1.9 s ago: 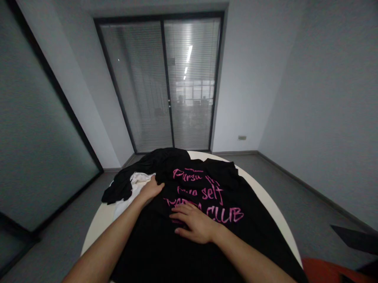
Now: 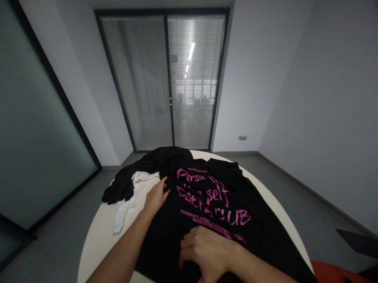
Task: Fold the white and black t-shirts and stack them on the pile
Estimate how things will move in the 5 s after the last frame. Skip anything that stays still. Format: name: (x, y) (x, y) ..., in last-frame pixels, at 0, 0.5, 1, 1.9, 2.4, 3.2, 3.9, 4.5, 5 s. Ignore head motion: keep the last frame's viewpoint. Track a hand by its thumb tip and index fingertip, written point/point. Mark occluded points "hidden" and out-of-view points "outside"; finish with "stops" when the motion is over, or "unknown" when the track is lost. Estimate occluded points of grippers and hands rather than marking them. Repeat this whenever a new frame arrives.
black t-shirt with pink lettering: (207, 212) (207, 213) (202, 224) (202, 215) (203, 217) (203, 218) (201, 219) (201, 218) (197, 222)
left hand: (168, 190)/(167, 177) (166, 194)/(168, 180) (158, 195)/(153, 181) (162, 178)/(162, 168) (157, 180)/(157, 180) (152, 186)/(155, 176) (148, 193)/(145, 192) (148, 195)/(147, 192) (153, 190)/(152, 185)
right hand: outside/(182, 268) outside outside (192, 195)/(191, 186) (190, 198)/(187, 193) (175, 238)/(171, 230) (166, 249)/(168, 245) outside (157, 275)/(154, 264)

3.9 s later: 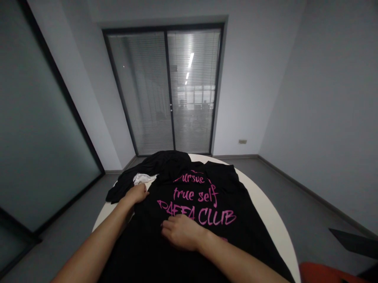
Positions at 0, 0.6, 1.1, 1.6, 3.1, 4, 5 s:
left hand: (148, 193)/(146, 192) (149, 195)/(147, 192) (153, 190)/(152, 186) (165, 186)/(165, 178) (193, 199)/(192, 187) (182, 177)/(181, 171) unknown
right hand: (163, 240)/(165, 237) outside/(139, 278) (154, 261)/(152, 252) (232, 181)/(235, 173) (239, 154)/(235, 156) (232, 169)/(235, 174) (227, 162)/(229, 157)

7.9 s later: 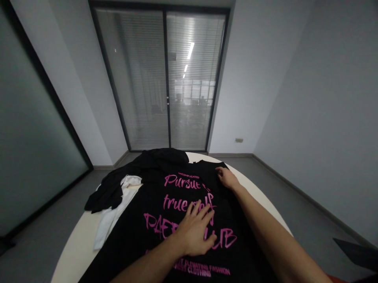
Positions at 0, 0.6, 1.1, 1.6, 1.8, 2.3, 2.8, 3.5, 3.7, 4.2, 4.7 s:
black t-shirt with pink lettering: (186, 222) (185, 219) (186, 222) (190, 229) (188, 226) (188, 228) (185, 229) (181, 232) (180, 232) (177, 232) (177, 230)
left hand: (217, 241)/(216, 211) (216, 241)/(216, 211) (217, 241)/(215, 206) (238, 281)/(243, 246) outside/(253, 258) outside/(264, 261) (231, 240)/(240, 231) (240, 280)/(249, 271) (220, 276)/(228, 270) outside outside
right hand: (218, 174)/(215, 170) (221, 168)/(219, 166) (220, 175)/(223, 169) unknown

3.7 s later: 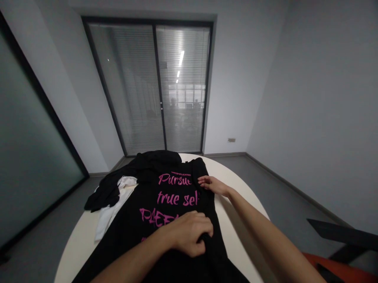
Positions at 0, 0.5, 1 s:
left hand: (203, 247)/(209, 242) outside outside

